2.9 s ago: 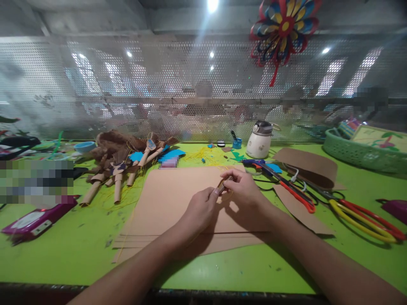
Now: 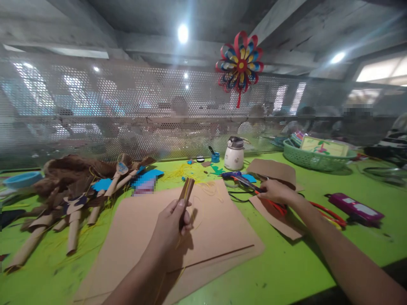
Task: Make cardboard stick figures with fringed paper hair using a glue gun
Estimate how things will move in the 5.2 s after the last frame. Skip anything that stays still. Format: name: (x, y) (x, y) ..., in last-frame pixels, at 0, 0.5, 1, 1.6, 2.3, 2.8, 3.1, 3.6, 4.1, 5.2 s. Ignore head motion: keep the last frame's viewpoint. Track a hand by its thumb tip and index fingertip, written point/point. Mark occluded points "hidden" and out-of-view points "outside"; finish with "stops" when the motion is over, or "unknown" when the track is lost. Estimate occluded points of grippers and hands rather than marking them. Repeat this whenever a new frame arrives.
rolled cardboard stick with yellow string: (185, 197) (188, 198) (190, 199) (193, 202) (198, 206) (200, 207) (199, 206) (198, 205) (198, 203) (201, 205)
red-handled scissors: (272, 203) (271, 192) (272, 192) (239, 163) (226, 165) (218, 166) (217, 166) (212, 165) hidden (211, 164)
left hand: (187, 201)/(190, 206) (190, 202)/(192, 208) (191, 202)/(195, 209) (195, 206)/(198, 214) (198, 208)/(203, 220) (200, 213)/(203, 222) (198, 210)/(203, 221) (197, 207)/(201, 218) (194, 205)/(201, 218) (200, 207)/(201, 222)
right hand: (259, 196)/(263, 197) (259, 186)/(259, 186) (261, 194)/(266, 193) (235, 169)/(239, 169) unknown

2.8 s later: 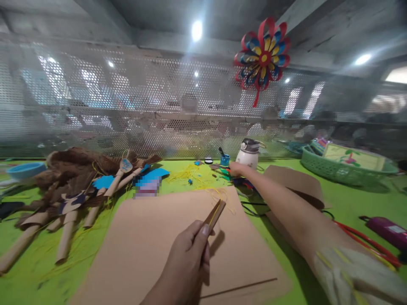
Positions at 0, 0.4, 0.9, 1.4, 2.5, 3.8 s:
red-handled scissors: (230, 170) (228, 170) (223, 169) hidden (223, 168) (183, 153)
left hand: (212, 230)/(214, 241) (209, 226)/(214, 240) (208, 222)/(213, 236) (206, 219)/(212, 236) (212, 223)/(212, 240) (211, 224)/(214, 240)

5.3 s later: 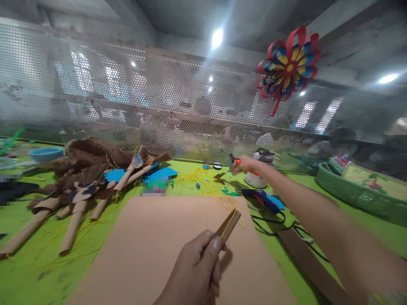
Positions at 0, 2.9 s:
rolled cardboard stick with yellow string: (225, 230) (220, 222)
red-handled scissors: (237, 163) (312, 193)
left hand: (225, 240)/(226, 256) (230, 247)/(223, 256)
right hand: (235, 172)/(235, 170) (291, 194)/(290, 193)

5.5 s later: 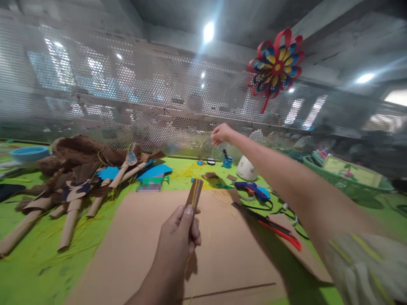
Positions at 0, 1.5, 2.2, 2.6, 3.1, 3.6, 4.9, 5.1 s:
rolled cardboard stick with yellow string: (192, 201) (209, 213) (205, 210) (207, 212) (210, 213) stops
blue glue gun: (252, 191) (274, 196) (270, 206) (258, 221) (256, 223) (255, 224) (257, 218) (256, 218)
left hand: (196, 207)/(200, 214) (209, 220)/(213, 230) (207, 217)/(209, 227) (208, 221)/(210, 230) (209, 224)/(212, 234) (210, 224)/(212, 234) (211, 226)/(213, 238) (212, 227)/(210, 240)

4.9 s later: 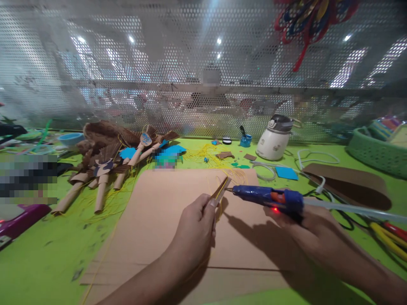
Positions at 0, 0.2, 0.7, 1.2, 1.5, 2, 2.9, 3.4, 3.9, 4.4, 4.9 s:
blue glue gun: (272, 199) (271, 199) (271, 198) (277, 190) (272, 196) (277, 190) (271, 199) (276, 191) (277, 191) (279, 187) (280, 188)
right hand: (272, 212)/(270, 217) (271, 213)/(267, 216) (272, 212)/(270, 221) (277, 206)/(275, 212) (274, 210)/(274, 222) (276, 205)/(276, 216) (274, 212)/(270, 222) (276, 203)/(274, 214) (277, 207)/(277, 220) (278, 202)/(279, 214) (278, 202)/(277, 212)

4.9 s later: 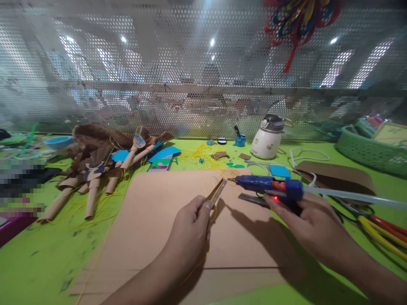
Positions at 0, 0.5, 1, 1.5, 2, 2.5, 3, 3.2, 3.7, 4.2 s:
blue glue gun: (272, 187) (273, 188) (263, 202) (263, 202) (261, 206) (263, 201) (262, 205) (263, 203) (261, 201) (258, 206)
right hand: (271, 201)/(270, 211) (271, 203)/(272, 213) (263, 216)/(265, 227) (264, 217)/(264, 227) (263, 220)/(262, 232) (263, 216)/(266, 229) (265, 220)/(265, 233) (265, 215)/(263, 223) (262, 217)/(259, 225) (261, 218)/(258, 228)

